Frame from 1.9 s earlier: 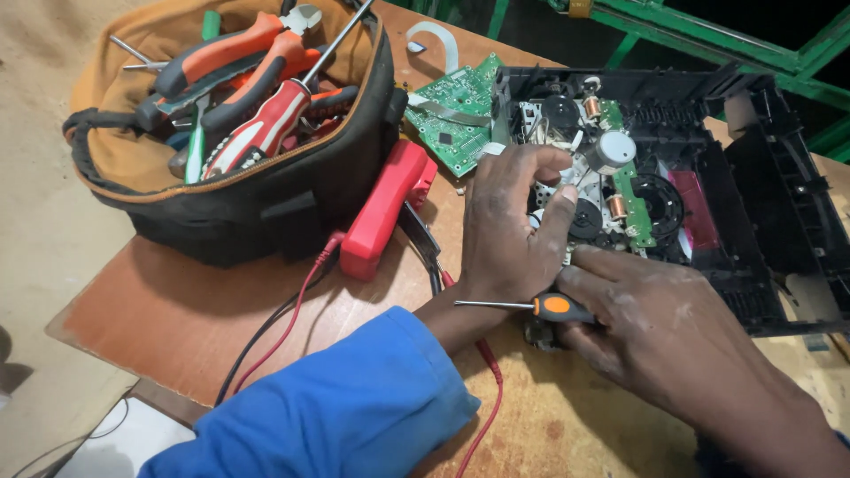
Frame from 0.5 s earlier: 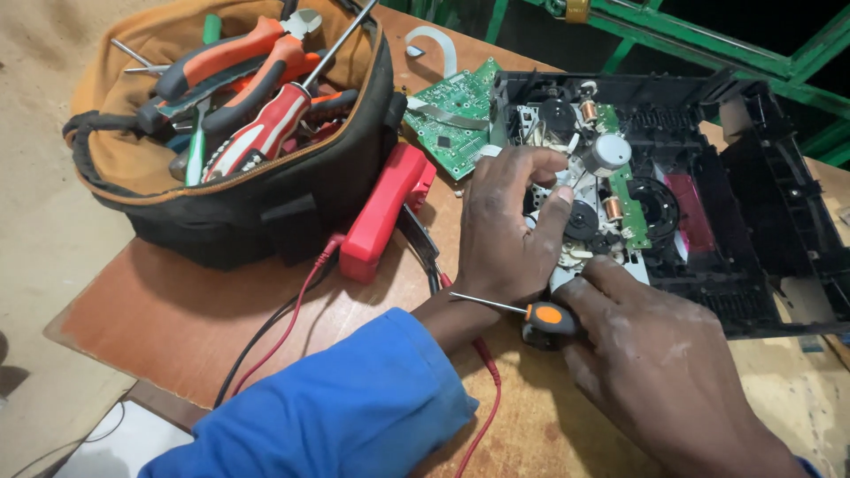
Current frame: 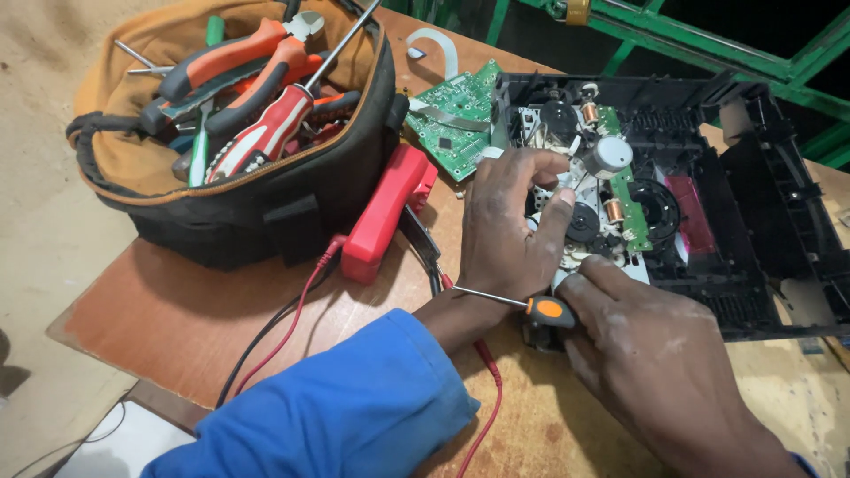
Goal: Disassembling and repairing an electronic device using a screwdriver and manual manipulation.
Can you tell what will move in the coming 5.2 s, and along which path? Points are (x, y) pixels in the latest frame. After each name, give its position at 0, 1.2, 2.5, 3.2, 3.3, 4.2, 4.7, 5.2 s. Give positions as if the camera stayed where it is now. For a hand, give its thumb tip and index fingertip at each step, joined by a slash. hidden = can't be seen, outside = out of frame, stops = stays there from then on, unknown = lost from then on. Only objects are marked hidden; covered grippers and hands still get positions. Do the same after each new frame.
orange and black screwdriver: (547, 311) (644, 273) (666, 290) (624, 304) (635, 302) (611, 309) (617, 314) (630, 297)
right hand: (572, 331)/(571, 308) (641, 319)/(661, 268) (666, 307)/(683, 260) (640, 283)/(678, 299) (661, 300)/(667, 275) (616, 304)/(654, 296) (614, 307)/(641, 273) (640, 292)/(641, 238)

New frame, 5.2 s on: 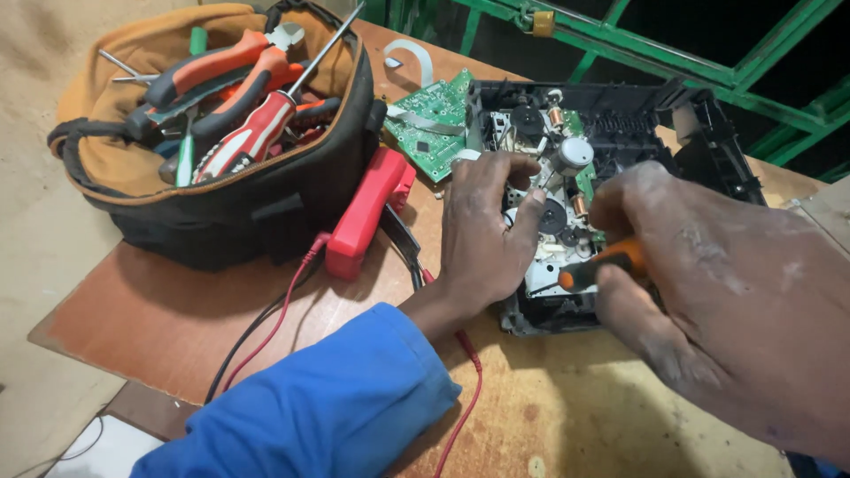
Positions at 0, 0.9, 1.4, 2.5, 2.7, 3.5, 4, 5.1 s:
orange and black screwdriver: (587, 272) (583, 283) (583, 294) (564, 285) (581, 289) (612, 279) (691, 196) (641, 213)
black cassette deck housing: (604, 197) (612, 199) (612, 201) (618, 196) (622, 196) (626, 202) stops
left hand: (534, 196)/(535, 173) (541, 193)/(541, 173) (541, 193)/(542, 173) (543, 194)/(543, 178) (543, 197)/(544, 179) (547, 203)/(548, 179) (552, 193)/(540, 148) (520, 185)/(467, 162)
right hand: (595, 266)/(595, 220) (591, 265)/(626, 263) (597, 279)/(614, 244) (577, 274)/(598, 270) (584, 262)/(618, 250) (594, 278)/(630, 276) (693, 229)/(702, 211) (633, 232)/(625, 246)

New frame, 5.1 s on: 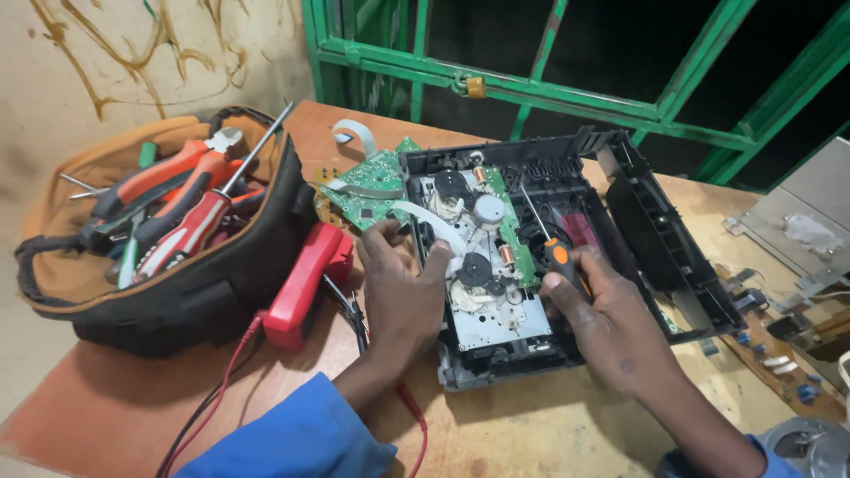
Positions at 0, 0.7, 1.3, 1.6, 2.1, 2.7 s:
orange and black screwdriver: (558, 256) (556, 263) (782, 231) (677, 239) (537, 277) (535, 276)
black cassette deck housing: (545, 252) (540, 264) (496, 177) (462, 126) (394, 116) (402, 126)
left hand: (442, 244)/(398, 226) (442, 258)/(426, 258) (388, 200)/(389, 190) (390, 179)/(369, 193) (366, 154)/(305, 190) (377, 154)/(332, 206)
right hand: (550, 275)/(552, 288) (549, 287)/(562, 281) (744, 237)/(719, 227) (652, 247)/(631, 252) (528, 289)/(525, 301) (531, 289)/(533, 293)

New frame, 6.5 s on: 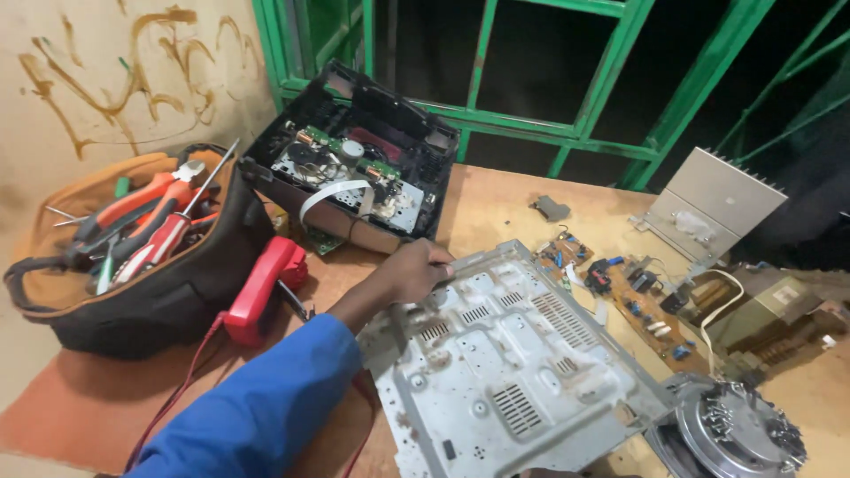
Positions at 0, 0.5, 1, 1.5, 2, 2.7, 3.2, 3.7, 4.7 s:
orange and black screwdriver: hidden hidden (531, 401) (460, 205) (465, 116) (313, 113) (314, 129) (321, 137) (535, 308)
black cassette deck housing: (356, 159) (356, 159) (356, 159) (361, 170) (333, 88) (221, 56) (226, 84) (207, 85) (395, 132)
grey vented metal base plate: (505, 372) (476, 369) (457, 350) (457, 350) (457, 350) (457, 350) (457, 350) (457, 350) (469, 335)
left hand: (455, 272)/(458, 275) (458, 264)/(466, 267) (434, 190)/(437, 196) (306, 127)/(284, 143) (267, 91)/(263, 98) (212, 82)/(152, 70) (242, 117)/(191, 110) (250, 122)/(142, 83) (464, 257)/(463, 244)

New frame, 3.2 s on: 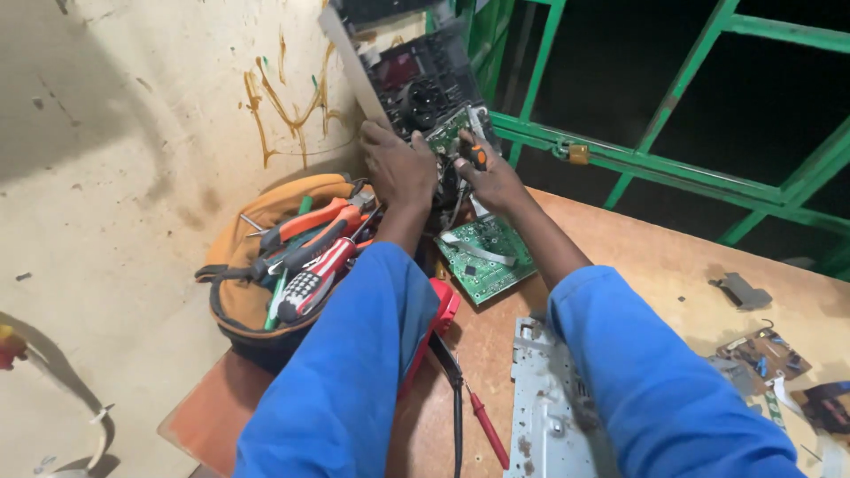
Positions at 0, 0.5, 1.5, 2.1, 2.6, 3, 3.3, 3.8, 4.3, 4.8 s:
orange and black screwdriver: (478, 154) (497, 168) (752, 426) (847, 471) outside outside outside outside outside outside
black cassette deck housing: (418, 106) (422, 112) (674, 203) stops
grey vented metal base plate: (564, 412) (564, 412) (626, 422) (692, 429) stops
left hand: (415, 137)/(372, 126) (429, 145)/(350, 101) (631, 325)/(628, 307) (847, 410)/outside outside outside outside outside outside outside
right hand: (451, 161)/(455, 132) (464, 165)/(471, 166) (746, 440)/(731, 410) outside outside outside outside (819, 433)/(820, 449) (791, 467)/(825, 477) outside

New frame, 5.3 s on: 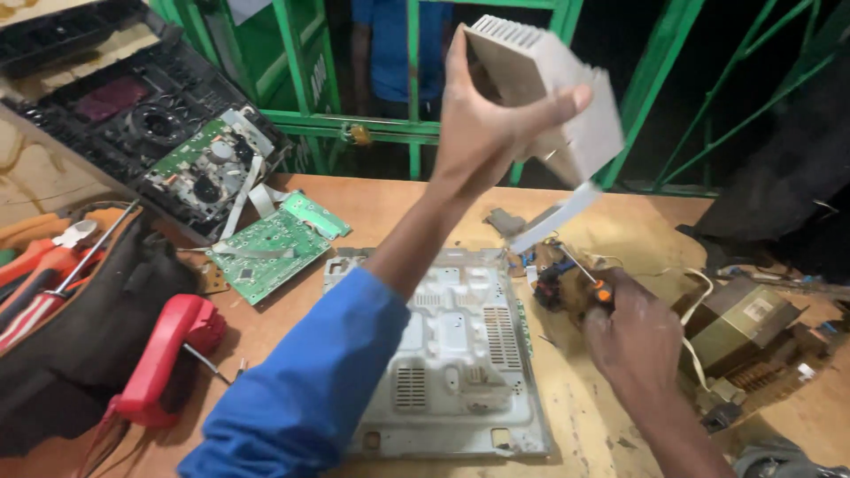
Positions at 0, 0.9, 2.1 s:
orange and black screwdriver: (600, 291) (578, 314) (593, 306)
finned aluminium heat sink: (551, 104) (529, 283) (543, 290)
left hand: (574, 97)/(458, 30) (542, 347)/(496, 200) (468, 390)/(463, 383)
right hand: (608, 317)/(602, 280) (562, 361)/(559, 258) (553, 345)/(562, 260)

